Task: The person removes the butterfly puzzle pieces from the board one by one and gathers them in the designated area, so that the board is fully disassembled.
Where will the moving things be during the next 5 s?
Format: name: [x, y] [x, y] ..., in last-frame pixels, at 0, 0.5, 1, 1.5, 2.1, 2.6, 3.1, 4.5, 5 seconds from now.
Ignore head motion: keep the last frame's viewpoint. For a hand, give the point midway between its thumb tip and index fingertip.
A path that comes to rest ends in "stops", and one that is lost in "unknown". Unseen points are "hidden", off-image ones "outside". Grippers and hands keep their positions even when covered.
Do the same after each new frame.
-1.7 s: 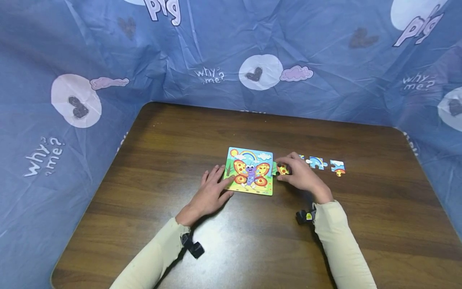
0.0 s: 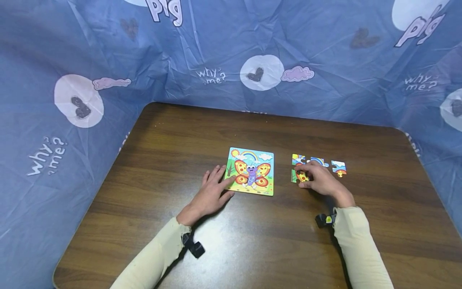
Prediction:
right hand: [291, 176] [291, 175] [280, 162] [254, 162] [243, 166] [241, 169] stops

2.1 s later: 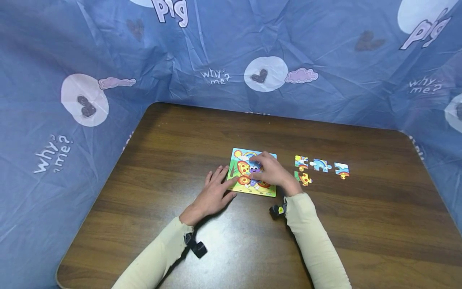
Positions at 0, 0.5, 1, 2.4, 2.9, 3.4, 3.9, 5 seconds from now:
purple butterfly face puzzle piece: [254, 169] [254, 171] [254, 170] [256, 171] [255, 171] [256, 169] [261, 169] [301, 175]
right hand: [246, 167] [244, 170] [244, 170] [244, 172] [244, 171] [248, 170] [253, 169] [291, 172]

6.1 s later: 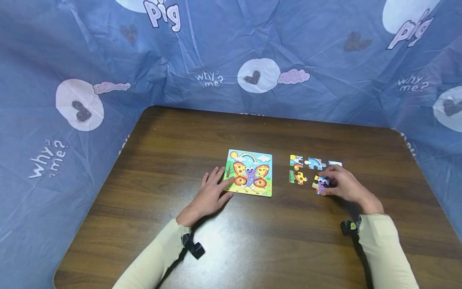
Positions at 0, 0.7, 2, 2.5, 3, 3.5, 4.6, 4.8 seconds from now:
yellow wing puzzle piece with purple tab: [262, 171] [262, 171] [262, 171] [262, 171] [261, 172] [260, 172] [284, 170] [296, 171]
right hand: [313, 182] [309, 179] [283, 161] [254, 167] [247, 174] [248, 175] [272, 169] [285, 171]

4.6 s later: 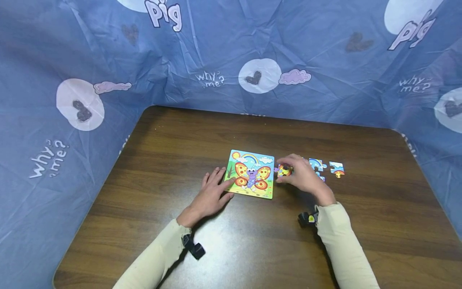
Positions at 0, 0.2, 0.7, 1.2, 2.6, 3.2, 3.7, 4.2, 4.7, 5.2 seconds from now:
yellow wing puzzle piece with purple tab: [284, 171] [297, 172] [328, 179] [340, 185] stops
right hand: [272, 170] [286, 171] [314, 177] [324, 183] [326, 183] [315, 169] [268, 169] [238, 178] [233, 182] [233, 182]

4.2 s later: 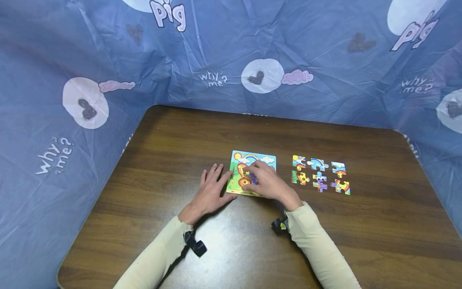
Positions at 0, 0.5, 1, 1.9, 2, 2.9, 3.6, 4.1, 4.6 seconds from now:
green corner puzzle piece with orange wing: [238, 185] [238, 184] [238, 184] [238, 184] [239, 183] [242, 181] [282, 185] [296, 193] [300, 195]
right hand: [240, 177] [235, 181] [235, 181] [236, 182] [235, 182] [240, 178] [277, 182] [291, 191] [294, 194]

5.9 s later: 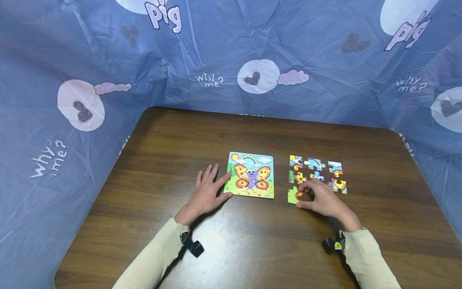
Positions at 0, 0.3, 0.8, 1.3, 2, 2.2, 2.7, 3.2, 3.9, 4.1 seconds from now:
butterfly lower body puzzle piece: [251, 187] [251, 187] [251, 187] [251, 187] [250, 186] [250, 185] [250, 184] [249, 183] [287, 184] [302, 186]
right hand: [292, 196] [292, 194] [276, 180] [245, 180] [245, 185] [244, 185] [243, 185] [242, 183] [277, 184] [291, 185]

